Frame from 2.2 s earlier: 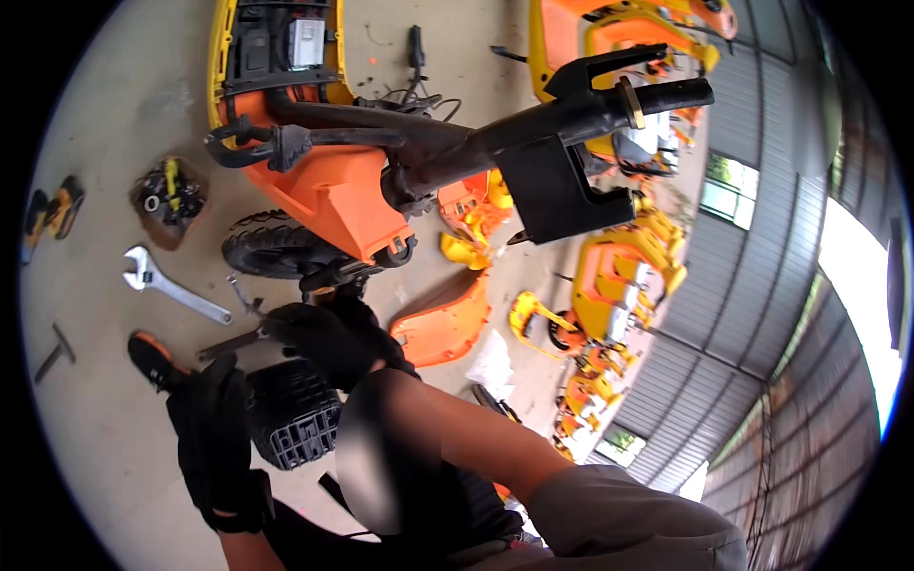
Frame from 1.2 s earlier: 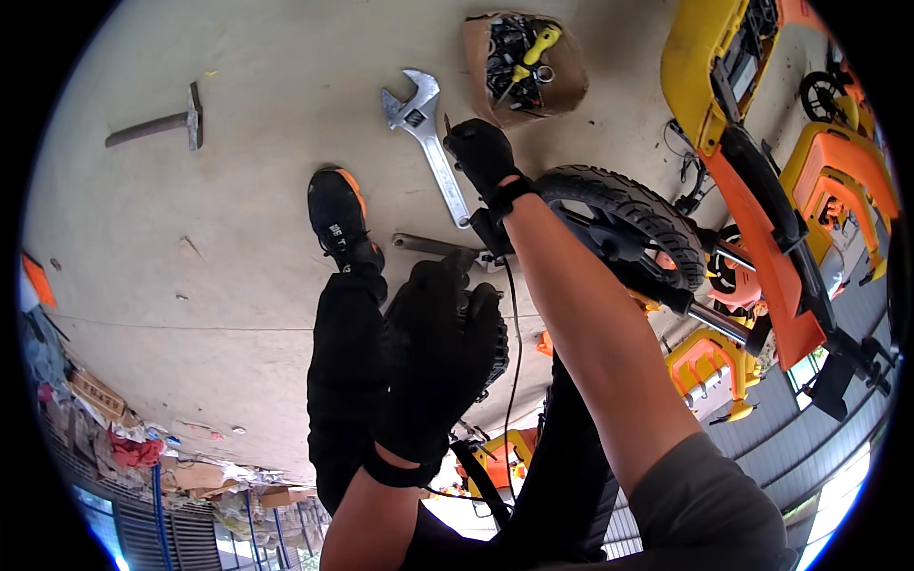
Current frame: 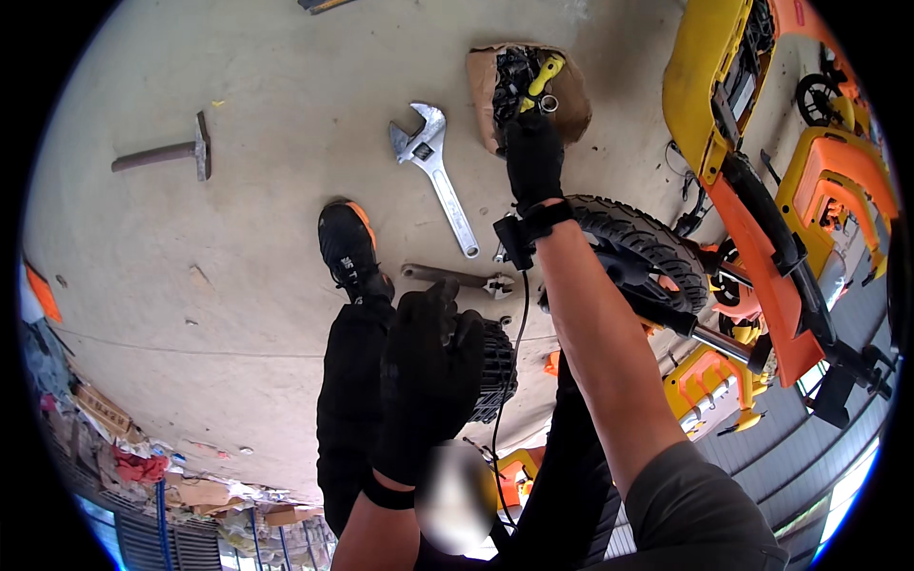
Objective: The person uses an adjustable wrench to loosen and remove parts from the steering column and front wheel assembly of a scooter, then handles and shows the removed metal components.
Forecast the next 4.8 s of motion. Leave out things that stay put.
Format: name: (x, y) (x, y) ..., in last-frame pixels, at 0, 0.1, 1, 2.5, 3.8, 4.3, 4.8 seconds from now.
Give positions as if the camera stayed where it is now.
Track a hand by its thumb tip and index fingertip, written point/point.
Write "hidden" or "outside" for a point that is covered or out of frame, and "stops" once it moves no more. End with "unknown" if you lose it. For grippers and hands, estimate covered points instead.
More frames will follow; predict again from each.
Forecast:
large silver adjustable wrench: (440, 180) (440, 180) (449, 249) (823, 475) (820, 478) stops
left hand: (470, 322)/(456, 289) (468, 322)/(453, 288) (422, 317)/(423, 304) (854, 419)/(836, 423) (852, 407)/(837, 404) (855, 423)/(844, 412) (850, 414)/(835, 412)
right hand: (511, 126)/(513, 123) (513, 124)/(516, 121) (445, 268)/(442, 278) (813, 525)/(809, 526) (820, 527)/(815, 530) (816, 529)/(812, 534) (817, 530)/(810, 535)

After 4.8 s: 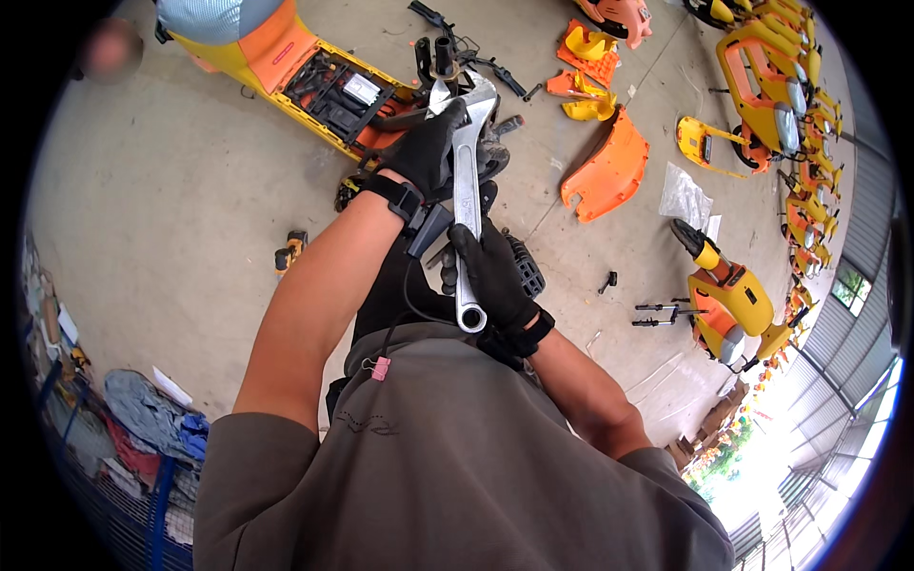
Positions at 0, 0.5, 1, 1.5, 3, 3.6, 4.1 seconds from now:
large silver adjustable wrench: (466, 193) (460, 186) (447, 186) (436, 175) (423, 169) stops
left hand: (469, 109)/(478, 120) (455, 102)/(476, 120) (453, 100)/(472, 116) (450, 103)/(464, 109) (439, 96)/(454, 104) stops
right hand: (457, 229)/(454, 238) (450, 223)/(446, 231) (431, 219)/(427, 222) (417, 210)/(412, 212) (398, 212)/(397, 216) stops

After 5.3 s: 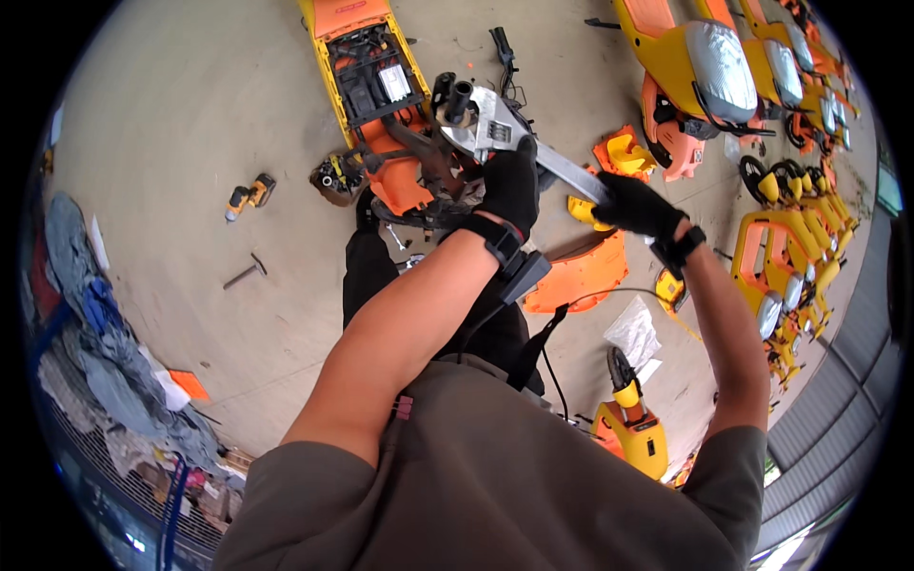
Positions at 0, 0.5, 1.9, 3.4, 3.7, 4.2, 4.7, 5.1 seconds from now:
large silver adjustable wrench: (557, 164) (570, 149) (359, 210) (586, 288) (597, 328) (595, 314) (567, 276) (441, 275)
left hand: (529, 138)/(538, 149) (571, 153)/(563, 158) (330, 183)/(348, 178) (461, 127)/(449, 99) (458, 121)/(441, 104) (452, 125)/(446, 99) (450, 127)/(425, 105) (370, 275)/(390, 268)
right hand: (595, 211)/(596, 193) (585, 165)/(589, 151) (353, 191)/(348, 196) (574, 297)/(572, 302) (586, 333)/(585, 337) (584, 322)/(582, 327) (553, 277)/(549, 282) (441, 239)/(424, 246)

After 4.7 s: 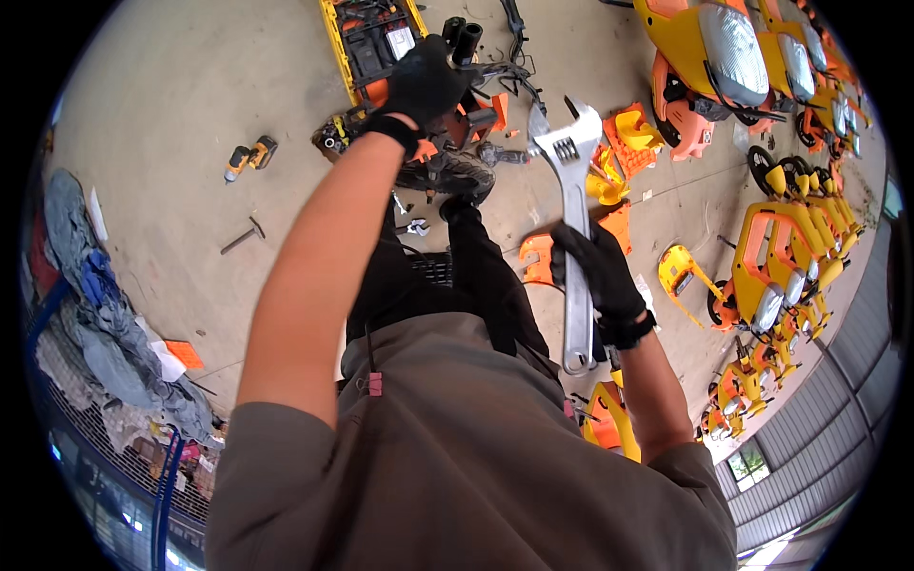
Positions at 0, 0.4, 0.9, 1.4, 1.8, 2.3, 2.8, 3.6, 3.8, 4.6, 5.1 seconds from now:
large silver adjustable wrench: (576, 228) (446, 211) (406, 194) (383, 180) (351, 157) (326, 109) (525, 198) (445, 211) (387, 190) (338, 122) (358, 148)
left hand: (464, 77)/(441, 55) (371, 204)/(392, 204) (364, 274)/(378, 229) (331, 250)/(347, 222) (283, 211)/(303, 189) (239, 132)/(257, 135) (513, 292)/(515, 283) (386, 112)/(410, 114) (327, 152)/(355, 148) (238, 230)/(252, 152) (278, 266)/(273, 188)
right hand: (562, 228)/(557, 234) (448, 172)/(430, 179) (409, 156)/(395, 168) (395, 140)/(378, 148) (365, 123)/(356, 129) (326, 94)/(319, 95) (517, 178)/(499, 187) (445, 172)/(428, 180) (387, 160)/(377, 147) (346, 98)/(332, 98) (364, 127)/(351, 121)

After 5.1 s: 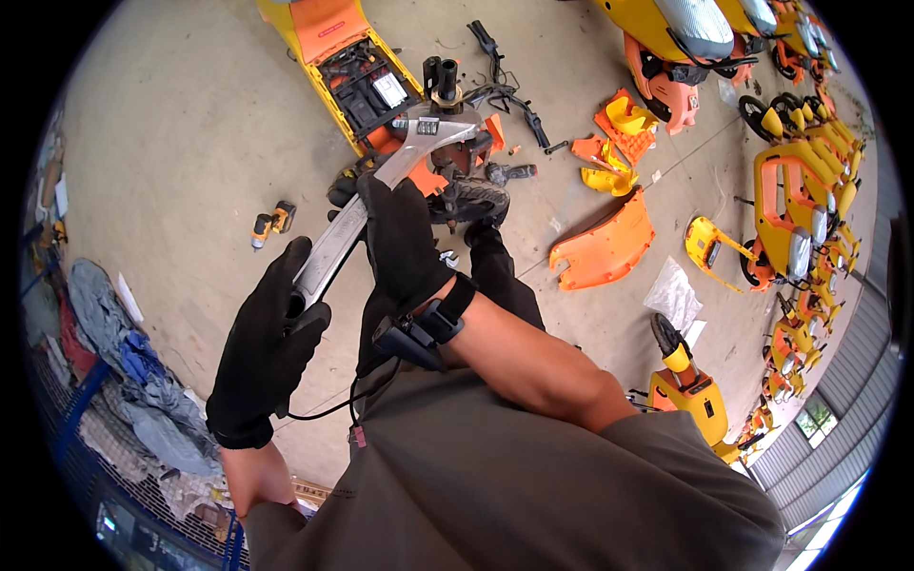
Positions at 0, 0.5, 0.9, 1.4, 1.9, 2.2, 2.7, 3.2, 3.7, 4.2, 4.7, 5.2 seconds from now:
large silver adjustable wrench: (368, 197) (372, 210) (376, 211) (427, 222) (539, 178) (566, 134) (630, 111) (643, 232) (620, 293) (606, 326) (610, 284) (596, 256)
left hand: (321, 312)/(302, 247) (330, 322)/(318, 257) (344, 321)/(327, 260) (408, 340)/(402, 275) (442, 238)/(445, 223) (439, 151)/(429, 136) (451, 115)/(434, 84) (461, 103)/(433, 105) (451, 108)/(435, 93) (440, 107)/(424, 97) (446, 98)/(415, 104) (444, 106)/(425, 100)
right hand: (369, 178)/(356, 175) (372, 189)/(366, 174) (375, 196)/(370, 180) (425, 203)/(414, 204) (536, 179)/(522, 189) (565, 138)/(562, 154) (628, 118)/(630, 128) (634, 226)/(628, 231) (613, 288)/(611, 295) (601, 321)/(599, 328) (603, 277)/(601, 283) (595, 266)/(591, 271)

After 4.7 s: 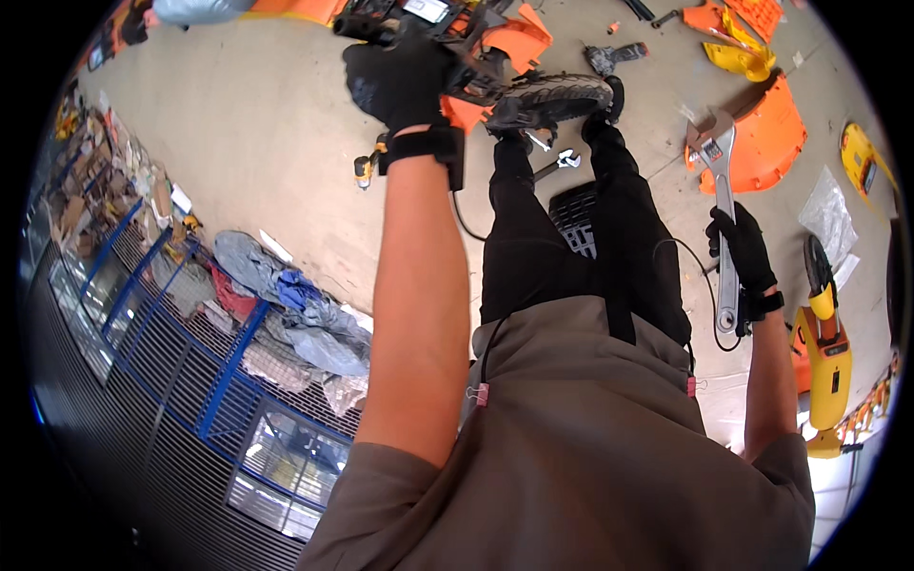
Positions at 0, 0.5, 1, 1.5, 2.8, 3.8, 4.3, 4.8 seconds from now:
large silver adjustable wrench: (725, 221) (689, 193) (698, 196) (700, 197) (659, 169) (667, 181) (721, 246) (711, 258)
brass-colored steering column nut: (394, 34) (392, 37) (379, 43) (377, 40) (392, 35) stops
left hand: (415, 30)/(388, 51) (409, 45)/(388, 46) (393, 60)/(384, 46) (401, 35)/(377, 66) (416, 34)/(390, 46) (409, 49)/(391, 46) (415, 42)/(399, 45) (404, 47)/(377, 49)
right hand: (716, 212)/(714, 218) (686, 210)/(683, 214) (694, 207)/(689, 211) (695, 207)/(690, 209) (659, 208)/(648, 201) (665, 212)/(660, 210) (713, 238)/(713, 244) (704, 253)/(706, 257)

